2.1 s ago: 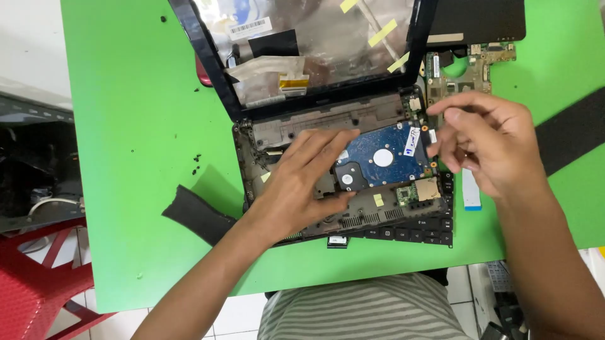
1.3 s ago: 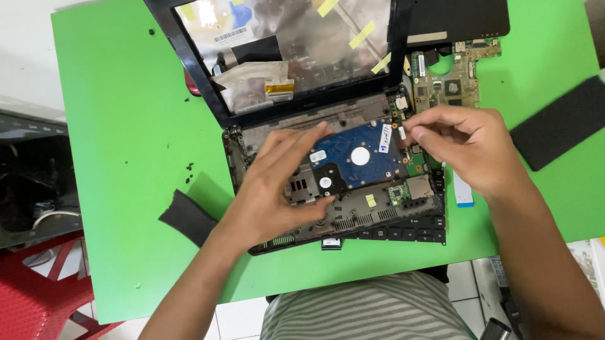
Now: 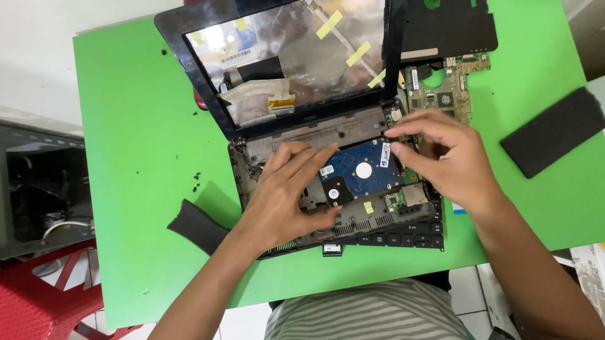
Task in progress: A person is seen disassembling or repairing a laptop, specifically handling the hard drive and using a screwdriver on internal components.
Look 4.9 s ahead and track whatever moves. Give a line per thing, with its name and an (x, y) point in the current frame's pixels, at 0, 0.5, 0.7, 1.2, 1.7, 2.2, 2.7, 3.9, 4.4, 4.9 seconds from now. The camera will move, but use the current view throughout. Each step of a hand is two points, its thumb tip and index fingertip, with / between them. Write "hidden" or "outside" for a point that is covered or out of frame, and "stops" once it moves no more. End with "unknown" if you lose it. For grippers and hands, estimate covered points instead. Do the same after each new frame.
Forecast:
2.5-inch laptop hard drive: (359, 171) (358, 172) (360, 171) (361, 169) (360, 172) (360, 168) (351, 165) (345, 171) (347, 173) (350, 173)
left hand: (340, 207)/(334, 147) (340, 204)/(341, 151) (341, 204)/(340, 150) (343, 204)/(349, 164) (341, 203)/(338, 148) (338, 204)/(331, 146) (306, 176)/(320, 162) (327, 204)/(332, 148) (325, 202)/(324, 141) (331, 200)/(325, 146)
right hand: (395, 148)/(389, 134) (414, 128)/(399, 119) (414, 127)/(397, 119) (412, 126)/(397, 118) (411, 129)/(397, 120) (396, 153)/(392, 131) (393, 166)/(395, 156) (392, 188)/(387, 179) (396, 195)/(379, 151) (395, 195)/(379, 150)

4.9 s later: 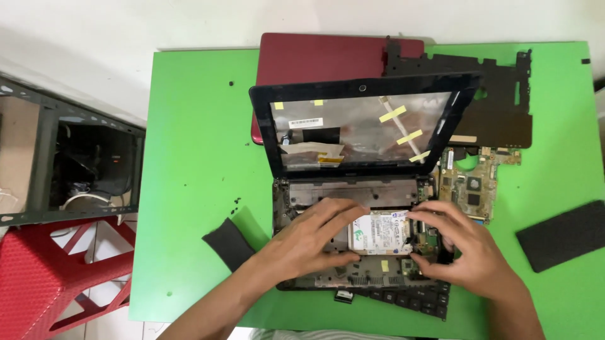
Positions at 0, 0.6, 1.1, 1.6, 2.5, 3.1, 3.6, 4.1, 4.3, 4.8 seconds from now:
2.5-inch laptop hard drive: (380, 233) (379, 234) (381, 234) (380, 235) (381, 240) (416, 206) (388, 244) (390, 236) stops
left hand: (359, 255)/(366, 211) (358, 262)/(366, 218) (355, 258)/(365, 216) (354, 261)/(366, 217) (357, 263)/(365, 220) (352, 240)/(349, 210) (356, 253)/(362, 227) (355, 261)/(361, 216) (354, 260)/(357, 212) (344, 240)/(354, 208)
right hand: (414, 259)/(409, 216) (409, 257)/(406, 216) (414, 253)/(412, 216) (412, 256)/(409, 221) (412, 262)/(429, 222) (432, 198)/(432, 167) (388, 225)/(368, 217) (393, 260)/(377, 211) (393, 260)/(383, 210) (401, 257)/(385, 212)

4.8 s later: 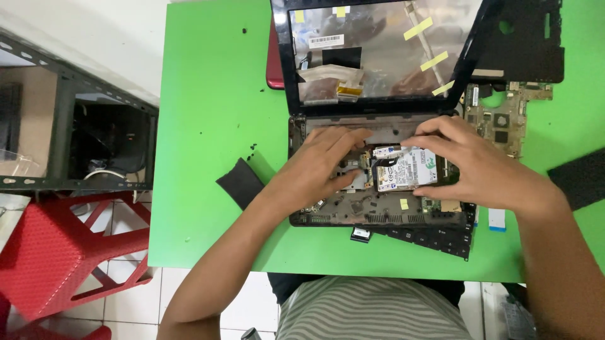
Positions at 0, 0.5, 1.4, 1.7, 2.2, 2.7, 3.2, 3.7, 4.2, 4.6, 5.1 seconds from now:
left hand: (359, 174)/(370, 135) (358, 169)/(369, 140) (358, 166)/(367, 145) (358, 162)/(367, 149) (360, 164)/(364, 148) (362, 169)/(365, 136) stops
right hand: (418, 194)/(403, 148) (415, 198)/(404, 149) (418, 197)/(401, 145) (448, 178)/(440, 119) (445, 189)/(430, 138) (429, 199)/(424, 147) (428, 199)/(418, 148) (419, 201)/(419, 146) (418, 199)/(420, 144) (417, 199)/(416, 145) (417, 199)/(415, 146)

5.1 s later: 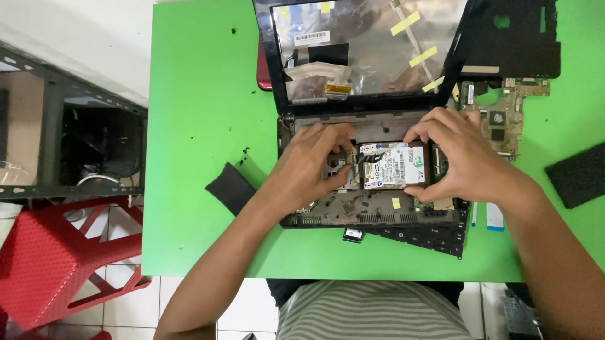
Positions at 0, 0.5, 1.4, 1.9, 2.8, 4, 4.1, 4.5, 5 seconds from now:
2.5-inch laptop hard drive: (394, 165) (393, 166) (399, 162) (399, 164) (402, 166) (522, 105) (535, 103) (492, 127) (487, 121)
left hand: (348, 170)/(352, 135) (350, 169)/(352, 139) (354, 162)/(355, 143) (352, 166)/(353, 145) (312, 139)/(328, 113) (340, 147)/(336, 122) (340, 146)/(337, 122) (339, 141)/(343, 136) (343, 146)/(349, 140)
right hand: (410, 198)/(407, 144) (415, 198)/(411, 141) (420, 196)/(414, 139) (422, 195)/(413, 140) (417, 196)/(410, 143) (516, 146)/(559, 81) (529, 142)/(573, 86) (479, 163)/(516, 112) (400, 160)/(400, 150)

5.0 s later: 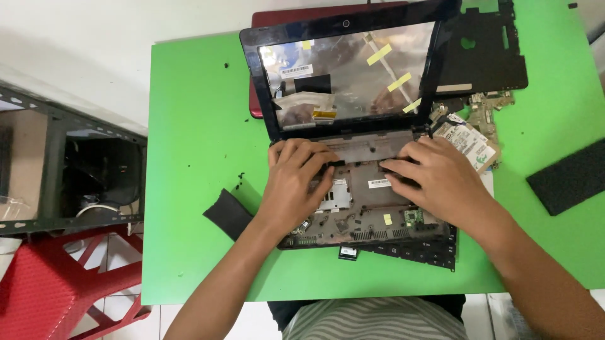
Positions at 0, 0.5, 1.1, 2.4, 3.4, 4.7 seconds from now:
right hand: (388, 177)/(387, 168) (385, 172)/(387, 168) (418, 169)/(416, 165) (413, 185)/(398, 173) (396, 190)/(390, 173) (403, 181)/(396, 169)

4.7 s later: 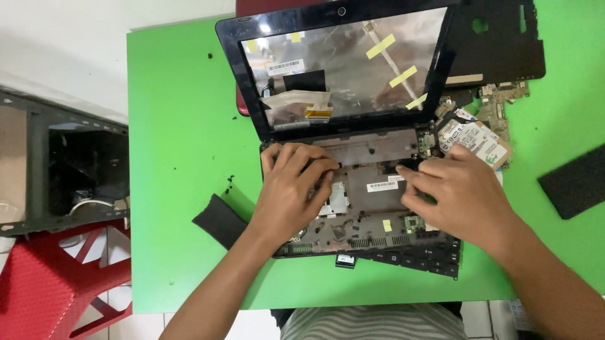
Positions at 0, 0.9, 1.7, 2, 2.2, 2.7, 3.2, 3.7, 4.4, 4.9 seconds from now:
left hand: (330, 171)/(334, 167) (331, 173)/(335, 171) (330, 172)/(333, 166) (331, 171)/(335, 165) (331, 170)/(334, 170) (329, 169)/(333, 163) (330, 170)/(334, 163) (332, 170)/(335, 163) (343, 184)/(347, 173) (364, 226)/(360, 213)
right hand: (405, 183)/(398, 170) (392, 182)/(400, 190) (408, 184)/(402, 170) (399, 192)/(385, 189) (423, 171)/(412, 177) (409, 180)/(402, 175) (412, 178)/(402, 171) (394, 200)/(379, 193) (415, 166)/(407, 168) (428, 181)/(418, 181)

